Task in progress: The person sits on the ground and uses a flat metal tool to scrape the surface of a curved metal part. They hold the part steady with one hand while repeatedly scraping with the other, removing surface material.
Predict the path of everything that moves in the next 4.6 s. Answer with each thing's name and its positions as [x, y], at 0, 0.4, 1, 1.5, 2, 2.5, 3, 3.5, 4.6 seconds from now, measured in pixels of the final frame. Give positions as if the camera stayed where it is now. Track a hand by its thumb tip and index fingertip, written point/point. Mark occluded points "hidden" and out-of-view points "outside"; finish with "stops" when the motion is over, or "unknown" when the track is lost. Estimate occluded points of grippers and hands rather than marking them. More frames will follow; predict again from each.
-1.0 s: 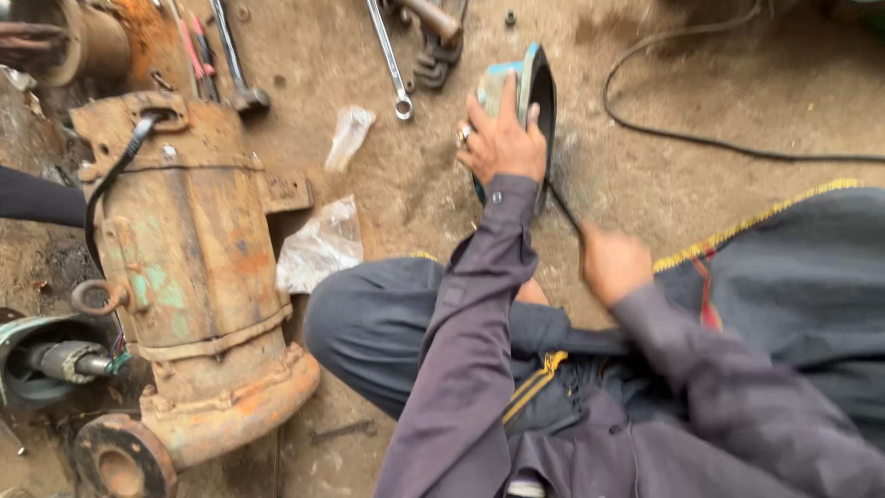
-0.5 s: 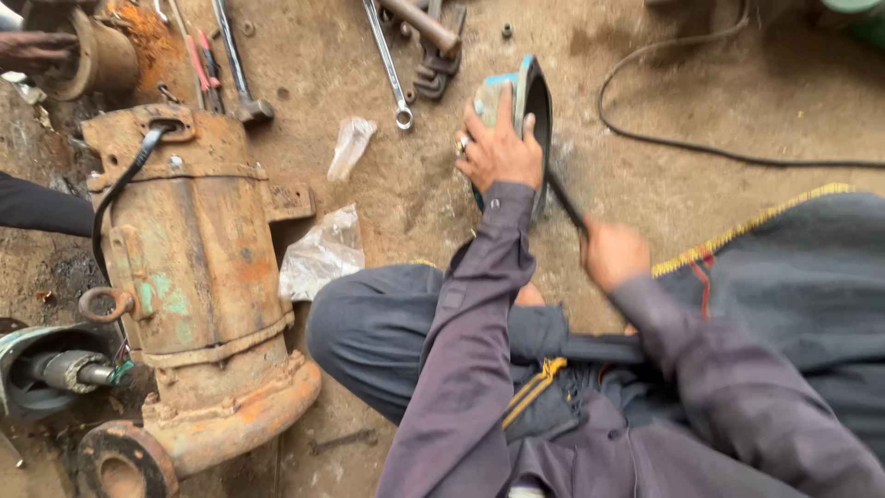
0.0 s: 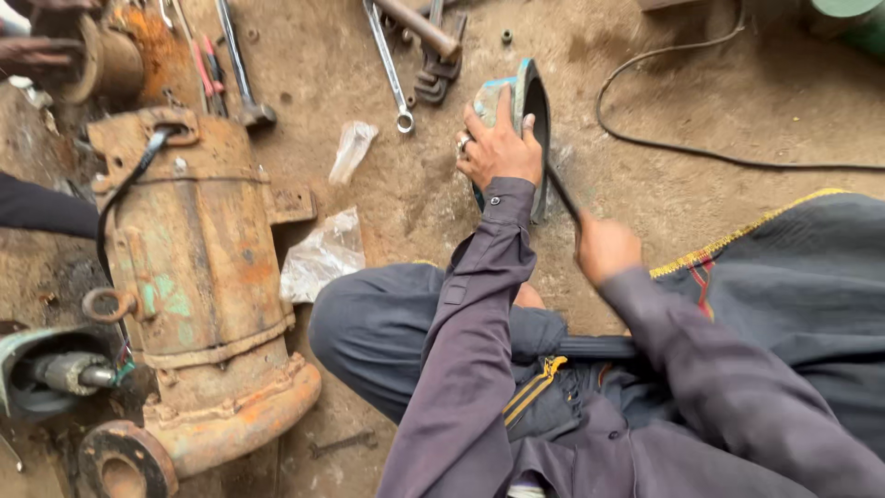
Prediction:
round metal pump cover with blue paint: [517, 127] [501, 123] [495, 157] [505, 176] [506, 169] stops
flat dark metal scraper: [564, 198] [558, 186] [564, 222] [565, 255] [567, 251] [567, 228] [564, 250] [566, 228] [573, 230]
left hand: [533, 109]/[503, 75] [531, 166]/[451, 116] [508, 204]/[444, 156] [511, 217]/[460, 158] [510, 195]/[464, 151] [513, 204]/[465, 160] [514, 198]/[466, 155] [514, 198]/[466, 155] [511, 193]/[464, 147]
right hand: [581, 233]/[581, 223] [572, 222]/[575, 204] [588, 254]/[586, 239] [596, 293]/[593, 272] [603, 280]/[595, 258] [597, 259]/[597, 257] [595, 268]/[596, 262] [588, 260]/[593, 259] [597, 262]/[592, 238]

